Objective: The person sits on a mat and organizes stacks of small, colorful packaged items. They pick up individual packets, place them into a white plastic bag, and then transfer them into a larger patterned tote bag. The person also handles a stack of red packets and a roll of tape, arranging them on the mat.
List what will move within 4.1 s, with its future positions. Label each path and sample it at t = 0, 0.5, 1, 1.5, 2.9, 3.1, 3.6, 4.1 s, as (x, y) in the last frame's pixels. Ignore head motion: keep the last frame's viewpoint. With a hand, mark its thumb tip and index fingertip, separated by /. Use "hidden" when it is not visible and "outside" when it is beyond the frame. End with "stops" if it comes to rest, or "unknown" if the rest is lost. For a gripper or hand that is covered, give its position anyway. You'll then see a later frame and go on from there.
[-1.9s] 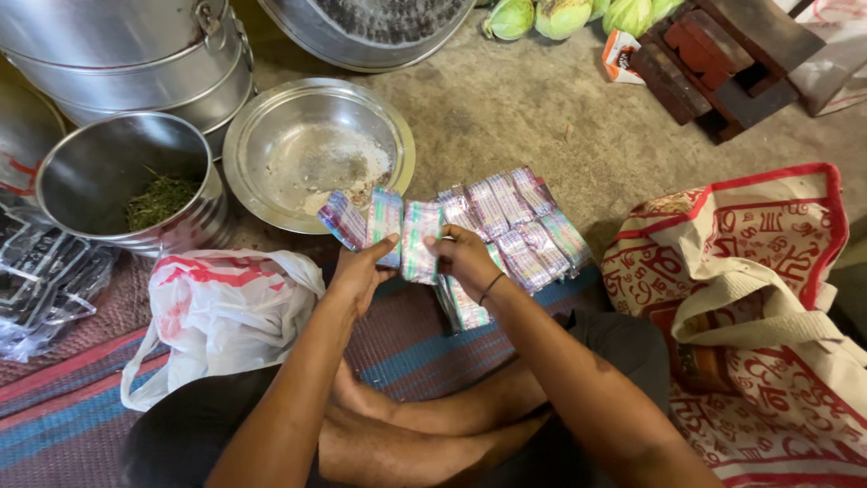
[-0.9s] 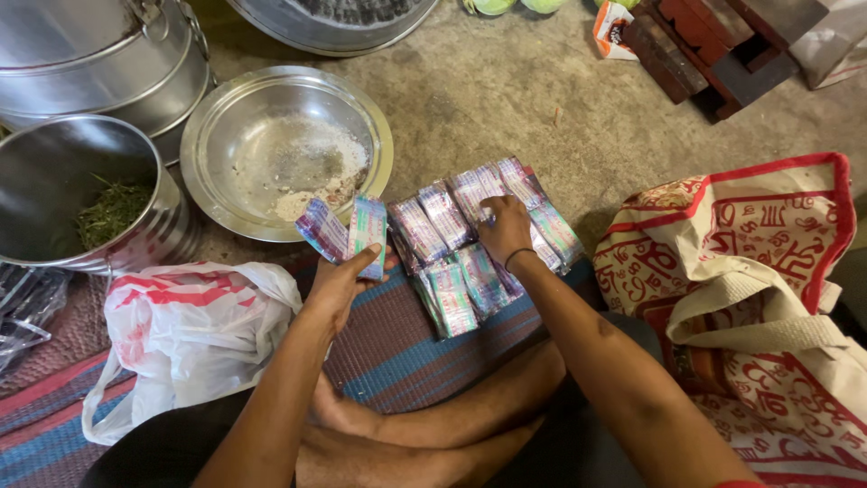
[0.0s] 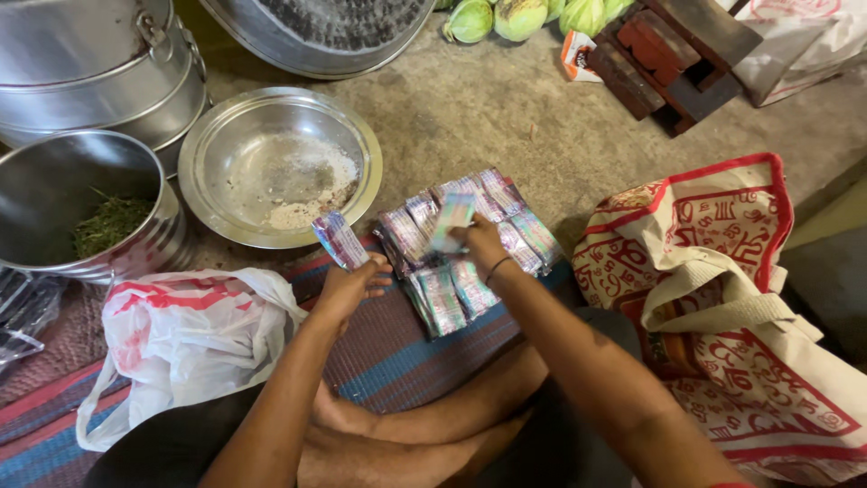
small shiny purple-blue packet: (340, 241) (362, 244) (416, 242) (516, 177) (498, 175) (498, 173) (493, 173) (502, 191)
left hand: (376, 260)/(382, 261) (388, 269)/(376, 259) (405, 281)/(395, 264) (395, 281)/(392, 270) stops
right hand: (452, 228)/(452, 217) (445, 230)/(450, 221) (420, 252)/(416, 242) (524, 185)/(526, 175) (471, 195)/(494, 183) (473, 200)/(492, 197) (477, 193)/(504, 166) (475, 195)/(491, 171)

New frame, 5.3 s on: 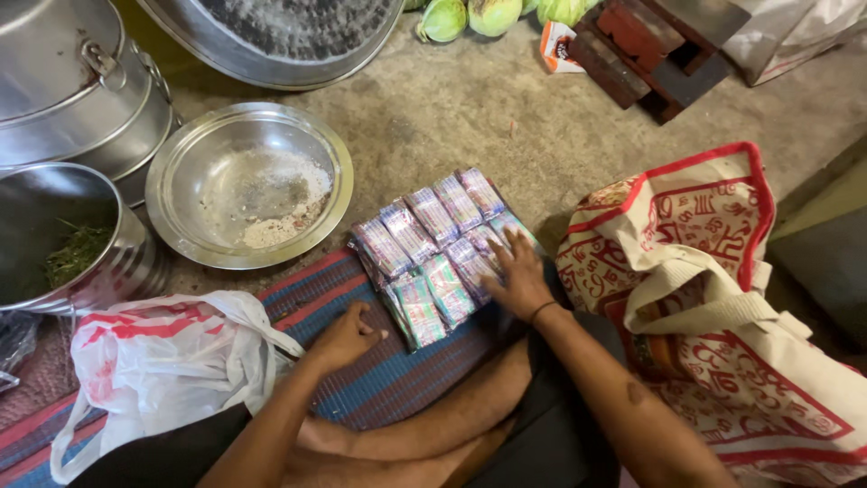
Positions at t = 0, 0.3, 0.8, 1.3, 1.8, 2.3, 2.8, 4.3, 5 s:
white plastic bag with red print: (173, 366) (173, 366) (173, 366) (173, 366) (194, 375) (173, 398) (126, 430) (150, 329) (216, 428)
left hand: (384, 332)/(366, 308) (420, 334)/(403, 329) (427, 318)/(409, 317) (373, 331)/(361, 330) (153, 405)/(152, 378) (172, 446)/(168, 414) (37, 479)/(12, 484) outside outside/(228, 416)
right hand: (482, 280)/(492, 239) (459, 331)/(446, 296) (462, 326)/(458, 292) (472, 306)/(468, 279) (368, 334)/(360, 315) (209, 421)/(189, 378) (229, 385)/(239, 365) (322, 386)/(330, 369) (277, 438)/(263, 421)

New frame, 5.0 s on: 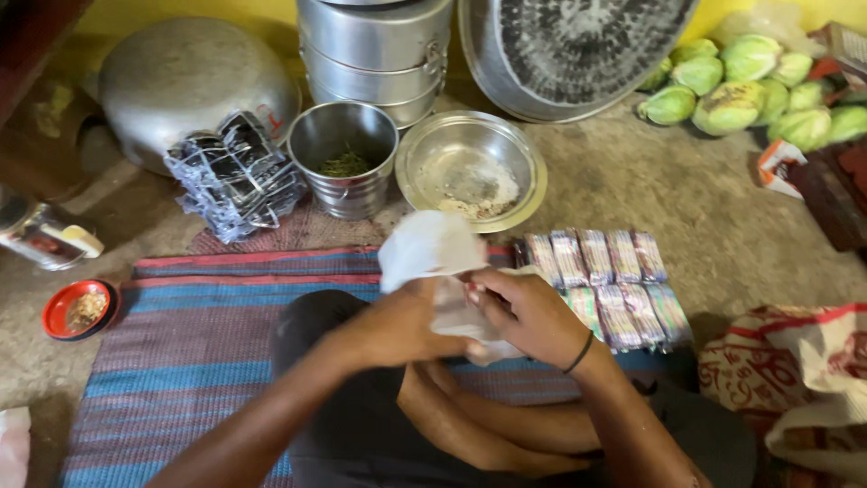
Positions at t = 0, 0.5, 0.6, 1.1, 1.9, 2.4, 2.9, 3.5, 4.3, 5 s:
white plastic bag with red print: (444, 271) (520, 310) (488, 334) (441, 297) (535, 314) (476, 276) (602, 233) (649, 174) (644, 185) (644, 185)
wide shallow steel bowl: (471, 172) (471, 172) (471, 172) (471, 172) (471, 172) (471, 172) (471, 172) (471, 172) (495, 153) (526, 135)
left hand: (473, 352)/(444, 273) (479, 223)/(489, 217) (468, 220)/(480, 209) (364, 184)/(363, 172) (548, 298)/(558, 262) (463, 187)/(462, 191) (449, 174)/(448, 173) (462, 212)/(461, 207) (445, 218)/(414, 200) (483, 195)/(451, 180)
right hand: (476, 300)/(468, 287) (551, 324)/(562, 268) (496, 378)/(491, 325) (534, 366)/(520, 347) (597, 301)/(592, 263) (495, 357)/(488, 350) (630, 299)/(625, 282) (650, 177)/(665, 187) (644, 264)/(666, 246) (653, 252)/(664, 239)

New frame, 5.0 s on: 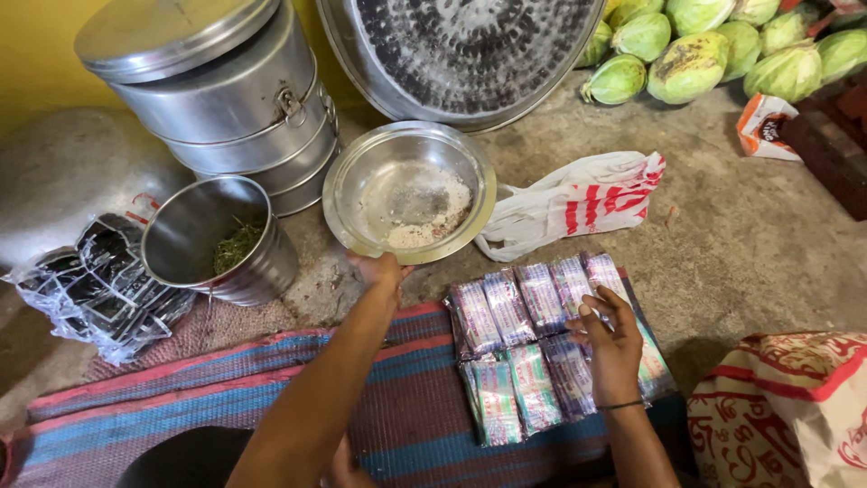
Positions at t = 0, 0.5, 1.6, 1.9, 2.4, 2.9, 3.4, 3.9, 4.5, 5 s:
cream and red patterned tote bag: (786, 413) (786, 413) outside outside outside outside outside outside outside outside
left hand: (392, 255)/(355, 242) (421, 282)/(408, 273) outside outside outside outside outside (853, 461)/outside outside outside
right hand: (584, 311)/(598, 287) (600, 327)/(608, 310) outside outside outside outside outside outside outside outside

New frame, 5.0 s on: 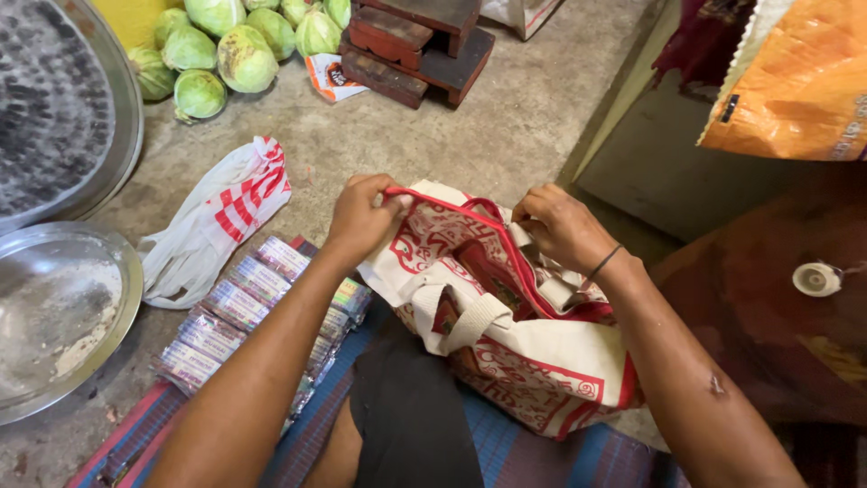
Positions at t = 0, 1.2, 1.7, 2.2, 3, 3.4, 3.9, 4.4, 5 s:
cream and red patterned tote bag: (499, 305) (506, 293) (502, 298) (496, 296) (495, 302) (484, 308) (476, 306) (487, 291) (494, 302)
left hand: (408, 203)/(400, 196) (472, 238)/(474, 229) (456, 248)/(461, 242) (459, 251)/(472, 243) (422, 299)/(433, 286) (516, 320)/(508, 292) (482, 357)/(473, 322) (501, 315)/(505, 311) (459, 387)/(455, 365)
right hand: (528, 226)/(519, 220) (534, 224)/(535, 226) (525, 221)/(526, 224) (504, 248)/(508, 246) (578, 191)/(584, 177) (523, 274)/(532, 273) (506, 324)/(504, 295) (606, 208)/(618, 215) (639, 232)/(641, 203)

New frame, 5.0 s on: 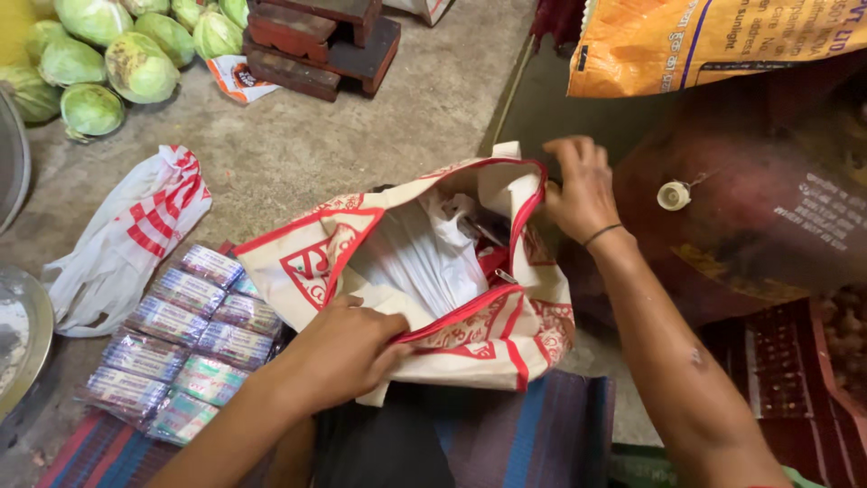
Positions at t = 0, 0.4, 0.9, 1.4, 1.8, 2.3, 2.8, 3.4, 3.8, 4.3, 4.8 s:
cream and red patterned tote bag: (423, 271) (396, 269) (429, 285) (417, 288) (414, 297) (430, 303) (421, 309) (418, 313) (409, 308) (404, 286) (410, 308)
left hand: (399, 357)/(392, 338) (490, 319)/(463, 299) (337, 205)/(326, 201) (241, 243)/(233, 248) (251, 338)/(241, 336) (307, 329)/(278, 288) (301, 326)/(294, 336) (258, 321)/(258, 342) (239, 267)/(225, 278) (402, 303)/(389, 262) (436, 416)/(428, 382)
right hand: (548, 182)/(545, 153) (458, 231)/(446, 215) (379, 214)/(358, 187) (384, 181)/(371, 174) (383, 181)/(376, 177) (334, 287)/(329, 278) (322, 266)/(316, 253) (324, 245)/(313, 237) (358, 276)/(352, 267) (429, 212)/(399, 175) (427, 246)/(440, 211)

